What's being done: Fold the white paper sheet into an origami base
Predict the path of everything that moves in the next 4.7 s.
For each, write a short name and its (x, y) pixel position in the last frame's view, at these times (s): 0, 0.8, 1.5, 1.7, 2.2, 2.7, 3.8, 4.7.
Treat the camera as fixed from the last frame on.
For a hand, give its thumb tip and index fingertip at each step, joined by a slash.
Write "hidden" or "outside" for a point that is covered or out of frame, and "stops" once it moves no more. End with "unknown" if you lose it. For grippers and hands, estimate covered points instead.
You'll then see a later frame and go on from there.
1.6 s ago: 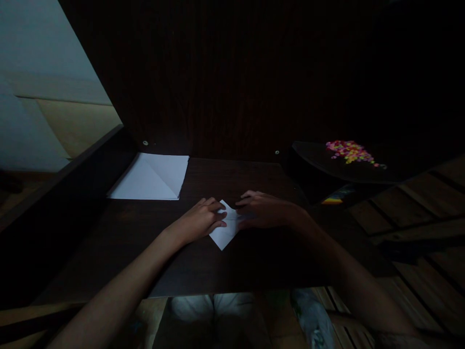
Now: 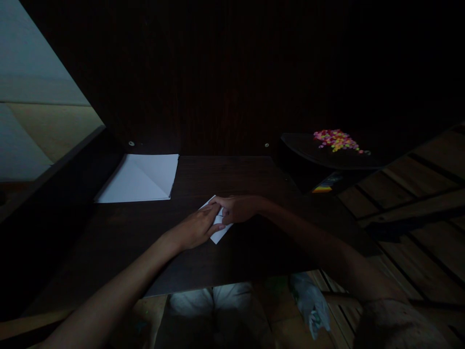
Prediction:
left hand: (224, 226)/(224, 216) (224, 226)/(225, 214) (227, 222)/(232, 210) (227, 221)/(228, 208) (217, 218)/(213, 221) (216, 221)/(212, 222) (215, 220)/(218, 217) (215, 220)/(217, 217)
right hand: (223, 225)/(210, 210) (225, 229)/(209, 210) (230, 216)/(228, 207) (233, 218)/(231, 215) (233, 215)/(232, 213) (243, 215)/(243, 211) (253, 211)/(251, 211) (250, 208)/(242, 196)

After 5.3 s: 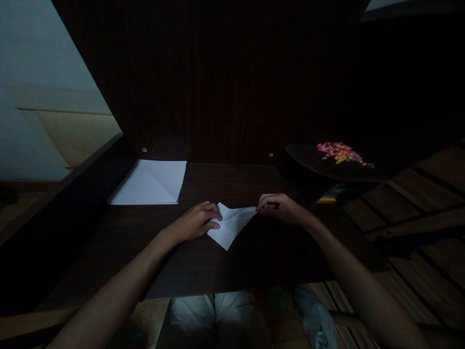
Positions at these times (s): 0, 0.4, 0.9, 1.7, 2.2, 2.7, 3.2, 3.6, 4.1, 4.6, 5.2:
left hand: (220, 226)/(222, 223) (220, 226)/(222, 224) (221, 226)/(223, 223) (221, 226)/(222, 223) (220, 226)/(222, 223) (220, 226)/(223, 223) (220, 225)/(222, 223) (218, 226)/(224, 220) (227, 230)/(243, 214) (239, 232)/(245, 216) (244, 238)/(244, 215)
right hand: (259, 211)/(258, 214) (260, 210)/(259, 215) (262, 212)/(261, 209) (262, 207)/(262, 214) (263, 217)/(262, 214) (260, 215)/(261, 217) (259, 215)/(262, 219) (259, 218)/(261, 219) (255, 218)/(256, 211) (251, 216)/(247, 217) (250, 215)/(250, 216)

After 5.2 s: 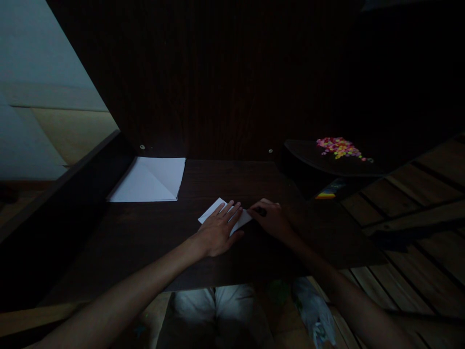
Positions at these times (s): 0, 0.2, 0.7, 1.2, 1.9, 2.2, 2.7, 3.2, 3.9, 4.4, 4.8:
folded white origami paper: (230, 217) (230, 217) (231, 218) (233, 215) (228, 211) (227, 212) (226, 206) (226, 203) stops
left hand: (243, 233)/(243, 211) (244, 234)/(243, 211) (243, 232)/(241, 206) (241, 223)/(237, 201) (224, 215)/(226, 200) (221, 212)/(224, 206) (220, 212)/(220, 205) (223, 217)/(220, 209) (223, 216)/(223, 204) (220, 216)/(222, 202) (220, 220)/(222, 213)
right hand: (250, 210)/(249, 212) (251, 210)/(251, 213) (252, 205)/(252, 207) (248, 198)/(251, 197) (241, 196)/(249, 185) (229, 218)/(242, 194) (235, 202)/(237, 194) (229, 211)/(230, 209) (227, 222)/(229, 213) (231, 223)/(220, 219) (231, 223)/(225, 225)

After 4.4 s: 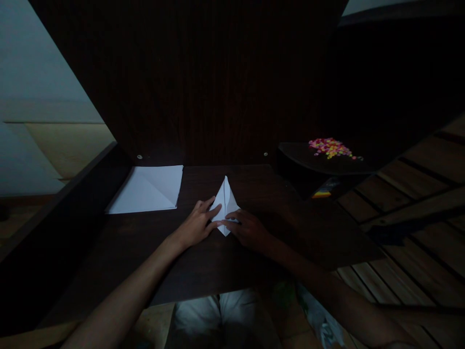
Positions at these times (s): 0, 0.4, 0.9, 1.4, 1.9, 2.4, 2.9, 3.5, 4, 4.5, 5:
left hand: (220, 222)/(222, 207) (221, 226)/(222, 218) (224, 228)/(224, 221) (227, 236)/(225, 220) (222, 225)/(224, 222) (221, 224)/(224, 221) (223, 226)/(225, 217) (225, 226)/(222, 215) (226, 226)/(226, 215) (227, 223)/(226, 213) (220, 215)/(222, 212)
right hand: (231, 228)/(220, 225) (231, 228)/(226, 230) (229, 230)/(225, 231) (229, 230)/(227, 230) (227, 228)/(228, 230) (227, 232)/(228, 231) (228, 229)/(228, 230) (227, 231)/(229, 231) (229, 233)/(224, 218) (232, 228)/(223, 220) (234, 212)/(234, 201)

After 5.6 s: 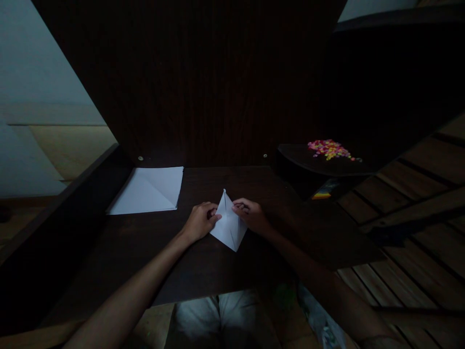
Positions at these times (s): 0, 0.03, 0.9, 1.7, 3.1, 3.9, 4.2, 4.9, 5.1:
folded white origami paper: (229, 223) (229, 223) (224, 237) (225, 239) (229, 243) (227, 243) (226, 244) stops
left hand: (220, 215)/(219, 215) (220, 216)/(218, 216) (227, 213)/(224, 214) (226, 213)/(227, 210) (226, 207)/(227, 205) (223, 204)/(222, 204) (225, 207)/(225, 207) stops
right hand: (234, 208)/(232, 207) (233, 208)/(231, 207) (230, 200)/(228, 201) (231, 194)/(224, 192) (227, 197)/(223, 199) (224, 200)/(220, 197) (224, 203)/(221, 200) (227, 199)/(223, 201) (227, 198)/(225, 200)

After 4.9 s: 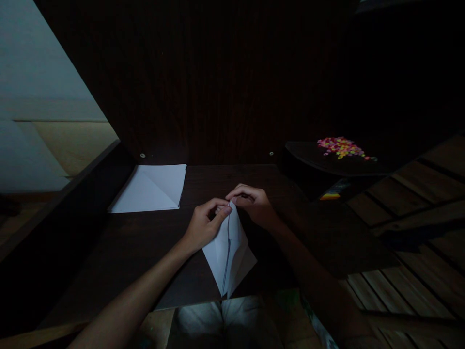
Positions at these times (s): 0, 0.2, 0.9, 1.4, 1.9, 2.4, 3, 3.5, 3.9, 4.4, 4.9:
folded white origami paper: (229, 250) (227, 250) (230, 247) (228, 233) (230, 231) (230, 229) (231, 229) (232, 230) (232, 231) (229, 234) (232, 224)
left hand: (231, 209)/(231, 209) (230, 208)/(230, 210) (231, 216)/(230, 225) (230, 211)/(227, 215) (228, 208)/(228, 212) (229, 210)/(229, 209) (228, 208)/(228, 210) (227, 208)/(226, 209) (228, 208)/(228, 210) (226, 208)/(225, 213) (224, 202)/(223, 204)
right hand: (232, 199)/(228, 201) (232, 198)/(230, 200) (235, 194)/(236, 197) (225, 203)/(228, 194) (228, 198)/(233, 189) (228, 197)/(233, 190) (227, 205)/(232, 190) (228, 198)/(237, 186) (232, 192)/(246, 185) (230, 195)/(243, 188) (242, 182)/(233, 187)

